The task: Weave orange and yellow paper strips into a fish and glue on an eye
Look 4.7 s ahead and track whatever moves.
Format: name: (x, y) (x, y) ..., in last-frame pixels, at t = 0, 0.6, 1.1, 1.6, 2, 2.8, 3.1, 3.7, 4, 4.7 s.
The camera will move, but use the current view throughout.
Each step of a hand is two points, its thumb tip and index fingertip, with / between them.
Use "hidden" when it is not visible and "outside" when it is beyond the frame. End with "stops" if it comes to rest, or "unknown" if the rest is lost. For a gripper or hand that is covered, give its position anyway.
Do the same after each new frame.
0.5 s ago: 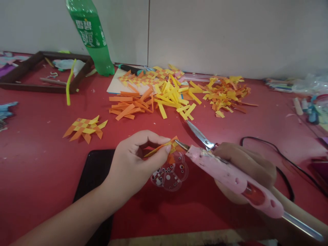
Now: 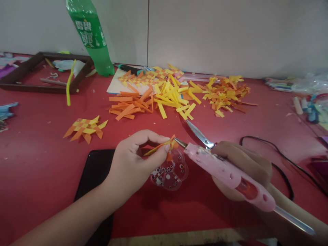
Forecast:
woven orange and yellow paper fish: (168, 146) (162, 137) (149, 129) (147, 128) (136, 121) (136, 121) (136, 122) (137, 122) (139, 124) (142, 125)
pink hot glue gun: hidden (229, 143) (224, 133) (219, 132) stops
clear flower-shaped box of googly eyes: (170, 171) (170, 171) (170, 171) (170, 171) (167, 172) (162, 176) (161, 166) stops
left hand: (166, 147)/(167, 146) (161, 136)/(158, 134) (149, 123)/(141, 123) (145, 121)/(140, 122) (133, 116)/(126, 117) (134, 116)/(127, 119) (135, 116)/(126, 118) (138, 118)/(128, 120) (139, 119)/(130, 120) (141, 119)/(132, 119)

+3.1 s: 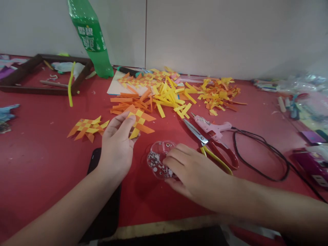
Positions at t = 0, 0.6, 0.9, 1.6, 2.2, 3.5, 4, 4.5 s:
woven orange and yellow paper fish: (138, 120) (139, 121) (141, 122) (143, 123) (148, 126) (148, 126) (148, 126) (162, 136)
left hand: (137, 115)/(129, 117) (140, 117)/(131, 119) (141, 117)/(132, 119) (142, 118)/(135, 118) (147, 119)/(142, 121) (147, 120)/(142, 121) (148, 119)/(141, 122) (161, 130)/(157, 130)
right hand: (166, 177)/(165, 169) (166, 166)/(173, 172) (166, 168)/(169, 171) (173, 170)/(175, 177) (171, 163)/(171, 167) (164, 177)/(171, 179) (166, 176)/(172, 178) (177, 136)/(177, 144)

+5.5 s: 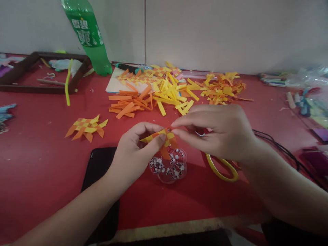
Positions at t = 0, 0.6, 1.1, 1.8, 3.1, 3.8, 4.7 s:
woven orange and yellow paper fish: (164, 139) (183, 151) (185, 151) (185, 149) (184, 150) (180, 152) (174, 133)
left hand: (168, 134)/(164, 134) (173, 151)/(183, 153) (176, 154)/(184, 153) (176, 154)/(185, 154) (176, 151)/(184, 151) (179, 153)/(179, 151) (172, 140)/(160, 127)
right hand: (178, 129)/(174, 132) (184, 154)/(184, 148) (186, 152)/(185, 151) (187, 152)/(187, 150) (186, 153)/(186, 150) (183, 150)/(185, 151) (184, 140)/(187, 142)

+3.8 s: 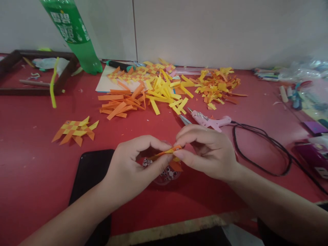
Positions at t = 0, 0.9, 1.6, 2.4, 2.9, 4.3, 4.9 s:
woven orange and yellow paper fish: (171, 153) (165, 133) (158, 133) (157, 137) (159, 137) (158, 142) (159, 142)
pink hot glue gun: (210, 122) (210, 122) (210, 122) (210, 122) (210, 122) (286, 165) (251, 159)
left hand: (171, 154)/(171, 153) (163, 141)/(150, 127) (161, 138)/(149, 124) (166, 145)/(149, 123) (166, 143)/(149, 120) (161, 145)/(139, 122) (162, 144)/(140, 122)
right hand: (175, 151)/(176, 152) (176, 140)/(178, 142) (177, 142)/(190, 138) (178, 143)/(178, 148) (168, 171)/(172, 166) (222, 135)/(221, 137) (220, 150)/(213, 143)

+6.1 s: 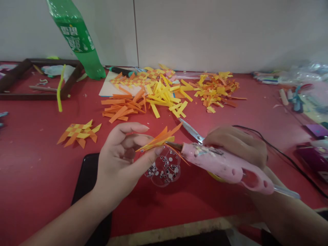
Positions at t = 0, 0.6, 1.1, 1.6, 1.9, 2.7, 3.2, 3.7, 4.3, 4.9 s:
woven orange and yellow paper fish: (159, 141) (158, 141) (157, 140) (154, 139) (157, 140) (165, 150) (164, 153) (164, 155) (148, 124) (69, 127)
pink hot glue gun: (226, 166) (226, 166) (232, 149) (204, 136) (199, 137) (199, 137) (199, 137) (199, 137) (202, 144) (252, 96)
left hand: (160, 148)/(145, 132) (160, 150)/(146, 134) (160, 148)/(148, 133) (162, 146)/(149, 127) (164, 145)/(156, 130) (175, 160)/(164, 135) (174, 161)/(156, 149) (177, 165)/(160, 142) (154, 130)/(138, 112) (82, 119)/(76, 109)
right hand: (207, 148)/(207, 150) (209, 146)/(209, 152) (214, 139)/(216, 137) (218, 136)/(202, 128) (219, 128)/(204, 125) (181, 160)/(183, 165) (180, 161)/(184, 168) (180, 164)/(182, 168) (219, 139)/(201, 130) (229, 114)/(233, 111)

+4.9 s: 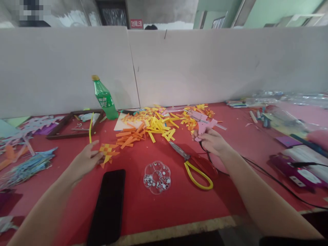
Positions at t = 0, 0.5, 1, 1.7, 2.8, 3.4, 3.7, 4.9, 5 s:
woven orange and yellow paper fish: (107, 150) (102, 156) stops
pink hot glue gun: (204, 125) (223, 128) (216, 150) (215, 146) stops
clear flower-shaped box of googly eyes: (157, 178) (157, 178) (157, 178) (147, 154) (127, 125) stops
folded yellow paper strip: hidden hidden hidden hidden hidden (151, 143) (152, 161) (149, 157) (149, 160)
left hand: (107, 147)/(102, 141) (101, 151)/(97, 143) (122, 167)/(116, 155) (151, 164)/(140, 141) (152, 138)/(150, 132) (140, 154)/(144, 151) (156, 160)/(152, 147) (147, 150)/(149, 149) (148, 152)/(149, 148)
right hand: (198, 136)/(201, 134) (214, 141)/(219, 141) (222, 152)/(216, 146) (198, 144)/(188, 142) (166, 144)/(164, 145) (157, 145)/(156, 147) (162, 163)/(154, 163) (160, 140)/(156, 140) (159, 146)/(156, 142)

